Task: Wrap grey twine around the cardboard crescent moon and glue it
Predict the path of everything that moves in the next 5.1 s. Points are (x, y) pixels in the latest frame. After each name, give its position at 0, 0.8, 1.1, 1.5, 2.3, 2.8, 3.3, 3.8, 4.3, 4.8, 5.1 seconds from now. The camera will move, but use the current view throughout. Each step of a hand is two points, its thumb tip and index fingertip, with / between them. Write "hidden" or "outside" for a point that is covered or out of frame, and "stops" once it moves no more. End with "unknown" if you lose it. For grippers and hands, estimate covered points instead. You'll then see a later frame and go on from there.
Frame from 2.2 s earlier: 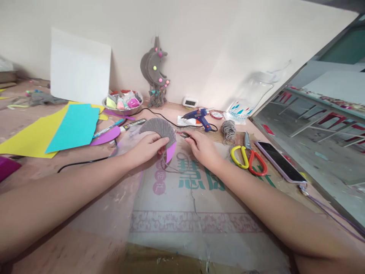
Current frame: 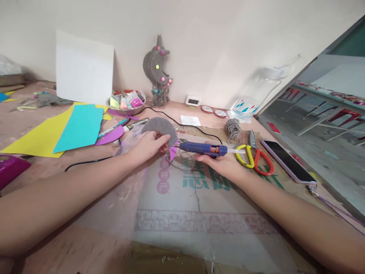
blue hot glue gun: (204, 148) (200, 152) (200, 151) (201, 151) (204, 147) (205, 145) (205, 144) (217, 132) (203, 109) (199, 114) (199, 114)
right hand: (196, 156)/(198, 158) (191, 159)/(196, 157) (192, 158)/(193, 156) (192, 157)/(198, 158) (194, 152)/(198, 153) (195, 151)/(197, 147) (196, 150)/(198, 146) (209, 135)/(208, 146) (199, 115)/(203, 117) (204, 128)/(212, 118) (176, 174)/(182, 166)

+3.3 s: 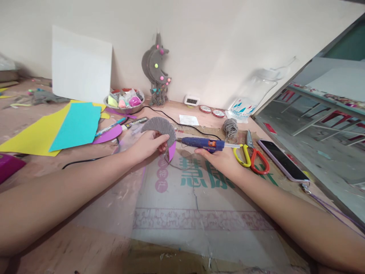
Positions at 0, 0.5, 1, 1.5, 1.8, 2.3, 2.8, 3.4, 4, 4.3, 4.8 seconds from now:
blue hot glue gun: (204, 143) (215, 131) (201, 108) (198, 114) stops
left hand: (170, 136)/(166, 146) (171, 135)/(166, 144) (172, 136)/(167, 146) (171, 135)/(166, 144) (170, 132)/(166, 141) (172, 134)/(168, 144) (171, 134)/(167, 145) (174, 139)/(169, 149) stops
right hand: (195, 149)/(196, 145) (207, 134)/(206, 146) (197, 114)/(201, 117) (202, 127)/(210, 118) (175, 172)/(181, 165) (189, 142)/(190, 144) (187, 141)/(193, 139) (183, 147)/(181, 150) (183, 146)/(183, 149) (173, 165)/(171, 166) (184, 145)/(184, 148)

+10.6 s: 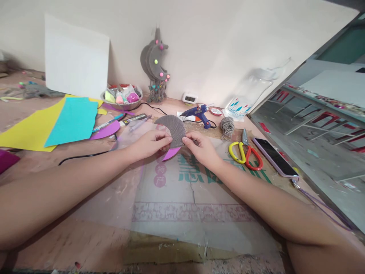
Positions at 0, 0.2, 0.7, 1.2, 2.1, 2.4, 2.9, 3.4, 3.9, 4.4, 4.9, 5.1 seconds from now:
twine-wrapped purple crescent moon: (176, 128) (176, 128) (175, 127) (175, 126) (175, 127) (176, 128) (177, 130) (182, 130) (175, 136) stops
small pink thread snips: (185, 139) (185, 139) (185, 139) (185, 139) (185, 139) (185, 139) (202, 118) (196, 137) (191, 136) (186, 145) (181, 149) (181, 149)
left hand: (174, 139)/(168, 149) (175, 141)/(168, 148) (174, 142)/(168, 144) (173, 142)/(167, 145) (173, 141)/(168, 145) (173, 142)/(167, 146) (172, 145)/(167, 148) (175, 148)/(172, 152) (176, 143)/(168, 154) stops
right hand: (182, 138)/(184, 145) (183, 138)/(183, 144) (190, 135)/(188, 135) (197, 141)/(197, 142) (220, 151)/(214, 155) (191, 141)/(188, 135) (205, 123)/(199, 125) (186, 136)/(193, 145) (190, 135)/(188, 137) (189, 150)/(187, 146) (185, 154)/(186, 151) (185, 155)/(185, 152)

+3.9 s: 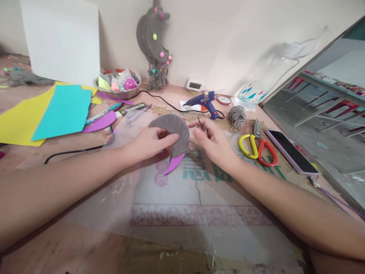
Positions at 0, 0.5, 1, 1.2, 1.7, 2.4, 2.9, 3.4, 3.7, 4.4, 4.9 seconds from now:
twine-wrapped purple crescent moon: (179, 129) (177, 127) (177, 128) (177, 128) (177, 127) (177, 127) (177, 127) (186, 128) stops
small pink thread snips: (202, 128) (193, 140) (187, 145) (187, 145) (187, 145) (185, 145) (193, 138) (200, 136) (202, 134) stops
left hand: (180, 136)/(171, 149) (179, 135)/(170, 149) (179, 136)/(170, 150) (179, 137)/(170, 149) (179, 136)/(170, 149) (179, 137)/(171, 149) (180, 136)/(171, 149) (184, 140)/(173, 152) (183, 146)/(173, 153) (182, 142)/(172, 154) (180, 145)/(172, 155)
right hand: (196, 127)/(193, 130) (195, 144)/(192, 140) (190, 149)/(190, 145) (189, 150)/(190, 146) (189, 150)/(190, 146) (189, 150)/(189, 146) (190, 146)/(192, 131) (191, 139)/(197, 147) (193, 137)/(197, 145) (195, 136)/(203, 145) (193, 137)/(199, 146)

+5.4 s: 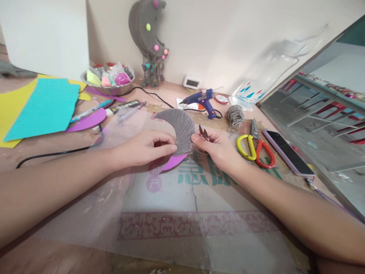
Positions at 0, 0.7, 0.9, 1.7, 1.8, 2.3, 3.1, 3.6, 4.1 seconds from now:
twine-wrapped purple crescent moon: (184, 126) (183, 125) (184, 125) (182, 126) (182, 126) (176, 120) (176, 121) (175, 120) (173, 116)
small pink thread snips: (204, 135) (204, 134) (203, 134) (202, 134) (202, 134) (198, 140) (198, 144) (205, 131) (216, 123)
left hand: (176, 148)/(164, 158) (174, 152)/(170, 154) (173, 152)/(170, 154) (179, 151)/(166, 157) (179, 149)/(165, 157) (175, 137)/(167, 146) (176, 139)/(166, 149) (175, 137)/(166, 146) (176, 133)/(165, 143)
right hand: (192, 137)/(197, 145) (192, 136)/(201, 146) (191, 137)/(200, 146) (190, 137)/(194, 145) (190, 137)/(194, 146) (187, 142)/(184, 142) (184, 146)/(183, 148) (195, 130)/(190, 126) (203, 123)/(201, 126)

